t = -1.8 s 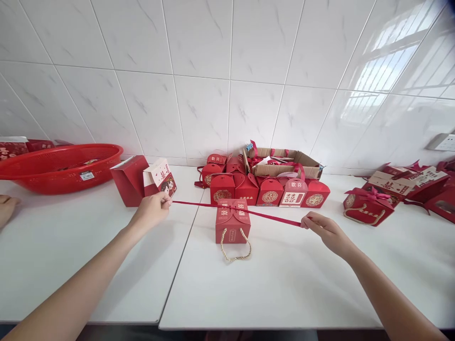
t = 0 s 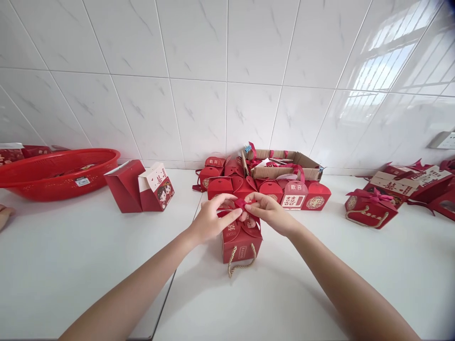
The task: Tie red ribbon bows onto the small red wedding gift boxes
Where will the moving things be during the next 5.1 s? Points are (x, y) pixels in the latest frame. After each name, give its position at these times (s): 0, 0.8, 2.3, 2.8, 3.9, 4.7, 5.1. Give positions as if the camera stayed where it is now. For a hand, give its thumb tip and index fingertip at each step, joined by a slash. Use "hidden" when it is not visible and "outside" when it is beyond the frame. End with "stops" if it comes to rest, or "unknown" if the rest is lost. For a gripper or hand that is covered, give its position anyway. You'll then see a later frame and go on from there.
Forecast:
red gift box with gold rope handle: (241, 239) (242, 239) (238, 240) (237, 241) (236, 242) (235, 244) (234, 253)
red satin bow ribbon: (240, 205) (239, 211) (238, 215) (237, 216) (237, 214) (238, 219) (243, 228)
left hand: (241, 211)/(238, 203) (223, 218)/(206, 230) (238, 218)/(236, 214) (236, 217)/(233, 216) (235, 216)/(234, 213) (236, 223)/(237, 221) (237, 228)/(240, 229)
right hand: (245, 206)/(246, 209) (240, 209)/(241, 223) (236, 211)/(254, 205) (236, 214)/(236, 219) (236, 215)/(236, 224) (236, 218)/(233, 224) (252, 226)/(248, 226)

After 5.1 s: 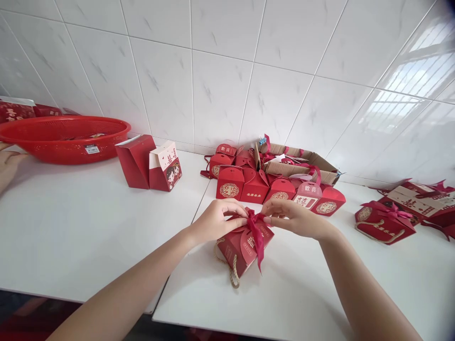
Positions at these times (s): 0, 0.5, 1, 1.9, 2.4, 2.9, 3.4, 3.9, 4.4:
left hand: (249, 220)/(251, 221) (246, 218)/(248, 220) (244, 217)/(250, 219) (234, 221)/(243, 220) (239, 220)/(250, 223) (238, 220)/(248, 220) (234, 219)/(242, 216) (242, 219)/(243, 216) (245, 217)/(237, 222)
right hand: (265, 220)/(259, 219) (286, 249)/(288, 254) (253, 213)/(251, 217) (271, 223)/(251, 224) (260, 211)/(253, 209) (263, 218)/(250, 220) (272, 224)/(249, 226) (269, 220)/(248, 214) (264, 224)/(246, 226)

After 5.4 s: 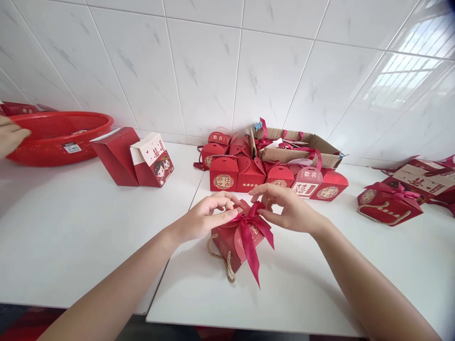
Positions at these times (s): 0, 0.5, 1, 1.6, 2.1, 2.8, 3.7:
red gift box with gold rope handle: (238, 237) (239, 237) (239, 236) (239, 230) (241, 227) (249, 229) (245, 233)
red satin bow ribbon: (243, 219) (244, 218) (243, 219) (242, 216) (245, 213) (249, 207) (248, 212)
left hand: (240, 210)/(230, 222) (241, 212)/(231, 224) (239, 211)/(229, 223) (233, 206)/(221, 219) (233, 202)/(237, 202) (253, 206)/(247, 213) (247, 208)/(238, 217)
right hand: (263, 212)/(250, 199) (251, 206)/(255, 210) (241, 218)/(258, 204) (241, 217)/(261, 202) (260, 189)/(259, 182) (259, 211)/(278, 215) (264, 224)/(278, 236)

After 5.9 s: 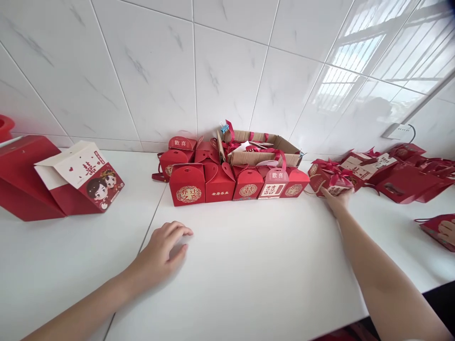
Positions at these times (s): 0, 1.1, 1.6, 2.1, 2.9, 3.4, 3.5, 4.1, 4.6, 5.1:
red gift box with gold rope handle: (336, 185) (334, 185) (334, 186) (309, 179) (309, 179) (309, 179) (309, 179) (309, 179) (309, 179) hidden
red satin bow ribbon: (337, 173) (336, 174) (335, 174) hidden hidden (302, 157) (302, 157) (302, 157) (302, 157) hidden
red and cream gift box with cartoon couple: (84, 180) (75, 182) (85, 183) (93, 184) (92, 188) (118, 192) (114, 188) (29, 176) stops
plain red folded gift box: (25, 180) outside (19, 176) (38, 173) (39, 177) (76, 179) (58, 176) outside stops
red strap handle with gold studs: (158, 176) (158, 176) (158, 176) (158, 176) (145, 184) (161, 170) (166, 165) (184, 138) (167, 153) (159, 150)
left hand: (184, 248)/(192, 238) (85, 199)/(11, 197) unknown
right hand: (319, 189)/(349, 185) (321, 198)/(345, 190) (320, 195)/(342, 189) (300, 159)/(316, 147) (147, 199)/(145, 196) (157, 175)/(162, 174) (167, 168)/(173, 170) (178, 150)/(176, 155) (168, 155)/(191, 160) (161, 169)/(170, 164)

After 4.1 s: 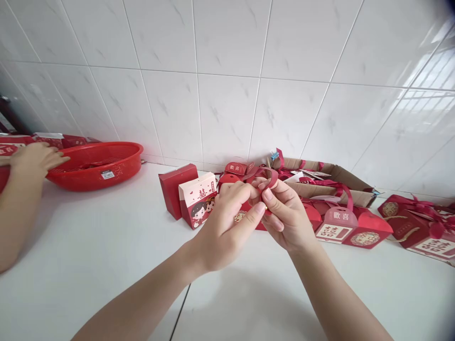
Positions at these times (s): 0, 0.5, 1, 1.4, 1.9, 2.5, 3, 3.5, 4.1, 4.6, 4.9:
red and cream gift box with cartoon couple: (199, 201) (199, 201) (199, 201) (199, 201) (199, 201) (199, 201) (199, 201) (199, 201) (200, 202) (211, 220) (220, 234)
red strap handle with gold studs: (266, 177) (245, 185) (244, 185) (235, 178) (236, 181) (245, 195) (243, 196) (240, 224) (241, 218) (229, 217) (223, 226)
left hand: (264, 206)/(265, 221) (251, 200)/(244, 215) (247, 201)/(248, 212) (240, 200)/(241, 206) (234, 198)/(239, 205) (240, 202)/(244, 208) (236, 199)/(240, 205) (235, 219)/(233, 233) (201, 194)/(191, 183) (205, 200)/(204, 182) (212, 205)/(218, 178)
right hand: (265, 190)/(260, 192) (251, 190)/(266, 194) (251, 203)/(257, 200) (248, 203)/(246, 198) (248, 203)/(242, 197) (254, 198)/(244, 199) (250, 204)/(244, 199) (248, 238)/(234, 225) (255, 219)/(241, 228) (241, 228)/(235, 227) (242, 233)/(240, 228)

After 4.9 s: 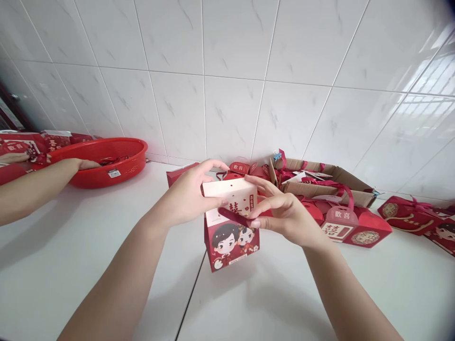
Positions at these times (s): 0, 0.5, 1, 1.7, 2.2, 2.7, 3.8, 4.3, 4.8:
red and cream gift box with cartoon couple: (231, 224) (243, 226) (258, 227) (259, 229) (251, 228) (252, 222) (253, 225) (249, 220) (246, 216)
red strap handle with gold studs: (235, 217) (268, 235) (276, 236) (274, 234) (268, 229) (267, 221) (244, 193) (236, 213) (236, 207)
right hand: (251, 224)/(249, 220) (258, 222)/(252, 224) (263, 209)/(261, 206) (264, 206)/(260, 205) (262, 206)/(258, 205) (266, 206)/(279, 191) (264, 205)/(279, 205) (262, 229)/(264, 245) (265, 224)/(269, 242)

